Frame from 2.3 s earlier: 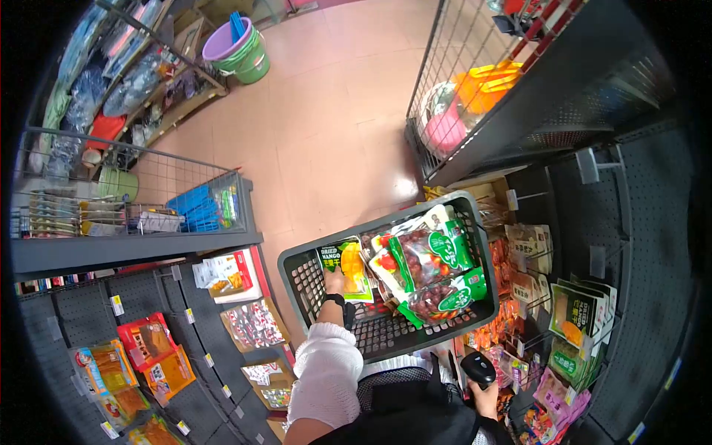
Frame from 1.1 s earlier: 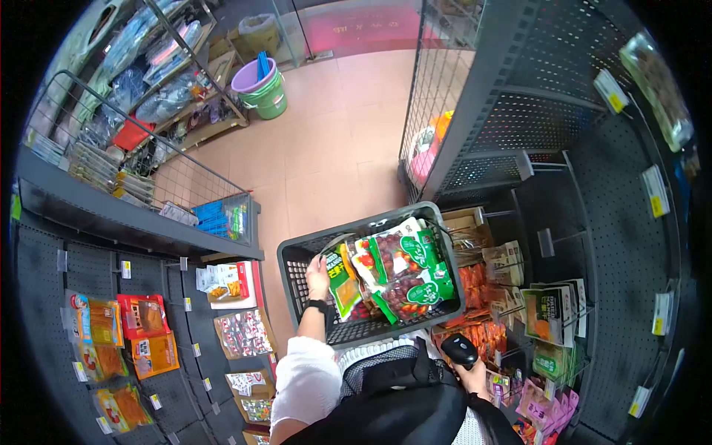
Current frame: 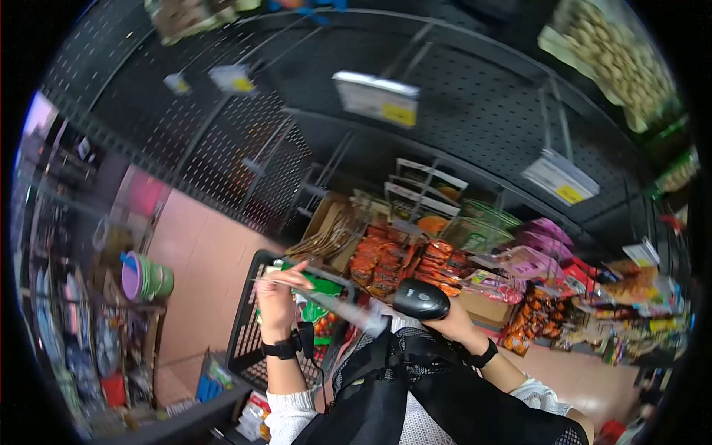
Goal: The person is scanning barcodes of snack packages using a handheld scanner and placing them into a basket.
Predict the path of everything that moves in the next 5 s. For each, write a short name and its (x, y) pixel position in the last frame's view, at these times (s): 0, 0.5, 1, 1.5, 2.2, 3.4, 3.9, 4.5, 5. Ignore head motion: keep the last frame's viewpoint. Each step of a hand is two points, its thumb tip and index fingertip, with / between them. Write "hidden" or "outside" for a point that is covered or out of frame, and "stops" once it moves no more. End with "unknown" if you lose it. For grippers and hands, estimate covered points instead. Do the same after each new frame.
black handheld barcode scanner: (422, 300) (457, 317) (468, 318) (464, 314) (466, 307) (351, 332) (371, 337) (391, 322) (370, 393)
dried mango pouch: (332, 303) (400, 245) (404, 240) (406, 243) (409, 235) (408, 220) stops
green bag of red dates: (315, 314) (315, 314) (315, 314) (315, 314) (315, 314) (315, 314) (322, 304) (282, 357) (275, 359)
left hand: (289, 273)/(298, 281) (379, 230)/(384, 230) (380, 219)/(386, 222) (380, 218)/(388, 222) (383, 209)/(391, 213) (308, 363)/(295, 361) (308, 286)/(298, 283) (244, 334)/(251, 334) (301, 370)/(309, 368)
right hand: (421, 320)/(421, 301) (449, 333)/(457, 315) (460, 330)/(467, 317) (457, 329)/(464, 312) (460, 321)/(465, 310) (363, 337)/(358, 323) (373, 349)/(378, 334) (383, 344)/(384, 318) (382, 405)/(369, 381)

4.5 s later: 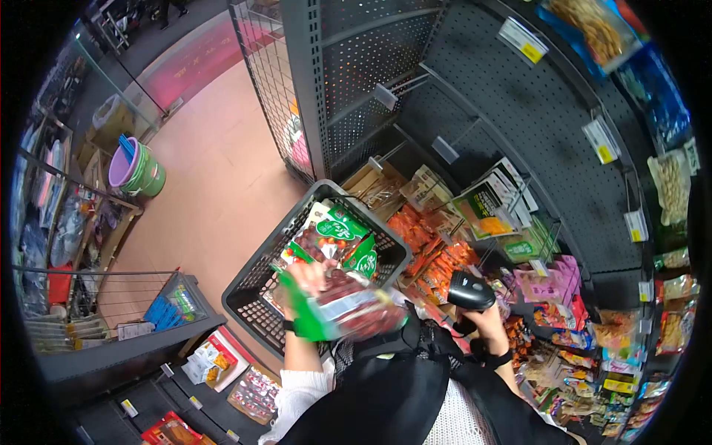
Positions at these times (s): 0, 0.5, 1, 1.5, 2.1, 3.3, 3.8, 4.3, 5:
black handheld barcode scanner: (471, 293) (488, 348) (562, 361) (570, 377) (568, 371) (539, 346) (530, 334) (476, 282) (483, 277)
green bag of red dates: (339, 305) (377, 307) (537, 321) (597, 300) (602, 285) (593, 223) (596, 194) stops
left hand: (323, 265)/(331, 268) (424, 319)/(428, 317) (571, 307)/(563, 309) (617, 291)/(617, 290) (625, 275)/(624, 273) (618, 193)/(617, 194) (557, 212)/(562, 192) (317, 240)/(308, 233) (357, 270)/(357, 269)
right hand: (458, 312)/(463, 288) (489, 361)/(493, 334) (556, 373)/(573, 349) (564, 378)/(567, 374) (562, 374)/(566, 367) (531, 346)/(537, 342) (516, 334)/(520, 330) (464, 296)/(468, 284) (471, 290)/(474, 280)

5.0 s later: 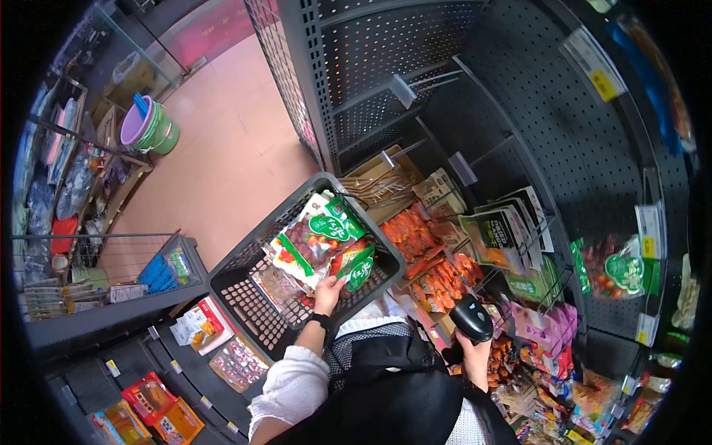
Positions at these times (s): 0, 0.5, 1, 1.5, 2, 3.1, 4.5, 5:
black handheld barcode scanner: (472, 319) (494, 347) (506, 414) (530, 376) (537, 380) (524, 374) (454, 323) (480, 397)
green bag of red dates: (352, 268) (380, 329) (453, 394) (516, 352) (591, 309) (619, 273) stops
green bag of red dates: (318, 236) (318, 236) (318, 236) (318, 236) (318, 236) (318, 236) (321, 273) (458, 370)
left hand: (345, 274)/(345, 273) (334, 316)/(346, 326) (493, 385)/(486, 386) (552, 331)/(538, 338) (625, 295)/(615, 302) (591, 268)/(592, 252) (303, 253)/(294, 261) (459, 347)/(462, 347)
right hand: (455, 331)/(462, 320) (475, 364)/(490, 333) (501, 424)/(514, 401) (517, 392)/(531, 369) (527, 392)/(535, 377) (512, 383)/(522, 369) (441, 340)/(449, 321) (483, 405)/(495, 384)

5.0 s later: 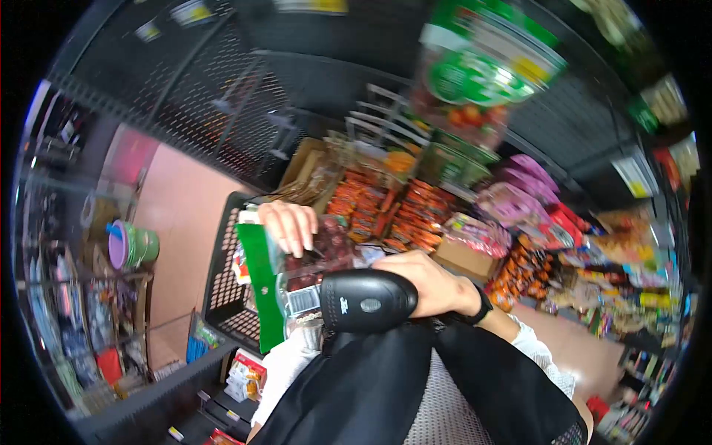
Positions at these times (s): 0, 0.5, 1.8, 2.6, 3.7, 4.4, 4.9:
black handheld barcode scanner: (367, 300) (507, 250) (501, 269) (343, 256) (268, 236) (392, 206) (415, 206)
green bag of red dates: (291, 273) (450, 141) (474, 95) stops
red preserved plum bag: (290, 240) (290, 240) (290, 240) (291, 242) (174, 262) (306, 64) (330, 75)
left hand: (272, 248)/(282, 247) (415, 118)/(418, 117) (420, 71)/(403, 60) (294, 247)/(288, 245) (169, 242)/(175, 247) (264, 35)/(280, 41) (284, 41)/(300, 45)
right hand: (387, 311)/(375, 278) (498, 268)/(506, 238) (490, 284)/(499, 260) (337, 274)/(339, 256) (273, 255)/(268, 231) (382, 221)/(392, 206) (407, 220)/(415, 207)

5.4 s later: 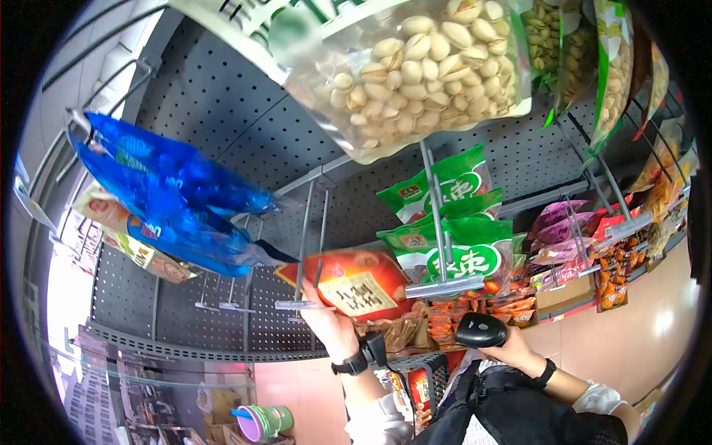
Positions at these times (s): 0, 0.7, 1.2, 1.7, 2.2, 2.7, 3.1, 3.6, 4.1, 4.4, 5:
black handheld barcode scanner: (481, 330) (479, 342) (461, 355) (463, 356) (456, 345) (398, 414) (413, 380) (437, 350) (455, 338) (455, 331) (457, 329)
red preserved plum bag: (354, 288) (350, 239) stops
red preserved plum bag: (419, 389) (419, 389) (417, 382) (424, 378) (366, 398) (312, 432) (326, 421) (337, 334) (351, 316) (348, 315) (358, 260)
left hand: (304, 282)/(311, 268) (411, 390)/(407, 391) (424, 387)/(402, 390) (418, 385)/(421, 388) (353, 420)/(353, 414) (304, 413)/(312, 408) (311, 398)/(320, 392) (301, 336)/(318, 341) (310, 322)/(324, 322) (308, 318)/(320, 317) (316, 311)/(315, 305)
right hand: (479, 347)/(481, 334) (478, 360)/(476, 344) (462, 370)/(458, 358) (462, 371)/(461, 358) (456, 362)/(453, 346) (412, 422)/(393, 406) (419, 395)/(410, 380) (436, 368)/(438, 349) (456, 354)/(457, 338) (459, 347)/(460, 331) (457, 348)/(455, 330)

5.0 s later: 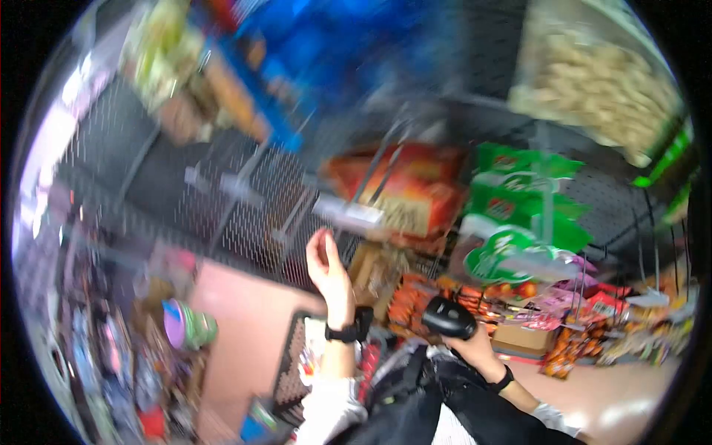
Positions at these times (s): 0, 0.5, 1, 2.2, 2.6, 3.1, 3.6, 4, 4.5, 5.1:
black handheld barcode scanner: (449, 318) (423, 330) (388, 351) (379, 350) (425, 334) (440, 340) (431, 343) (418, 342) (368, 356) (376, 358)
cream hawthorn snack packet: (314, 345) (314, 345) (309, 348) (253, 358) (289, 243) (287, 225) (305, 200) (303, 167) stops
left hand: (328, 235)/(327, 228) (321, 355)/(309, 357) (335, 353)/(318, 348) (267, 328)/(275, 323) (279, 233)/(277, 227) (268, 209)/(271, 203) (287, 187)/(288, 183) (294, 238)/(288, 234) (350, 358)/(322, 344) (342, 344)/(311, 334)
right hand: (442, 336)/(447, 318) (420, 346)/(420, 332) (387, 364)/(387, 350) (383, 366)/(380, 342) (417, 352)/(424, 334) (431, 355)/(438, 337) (423, 360)/(430, 343) (412, 359)/(419, 342) (368, 370)/(373, 352) (376, 371)/(386, 359)

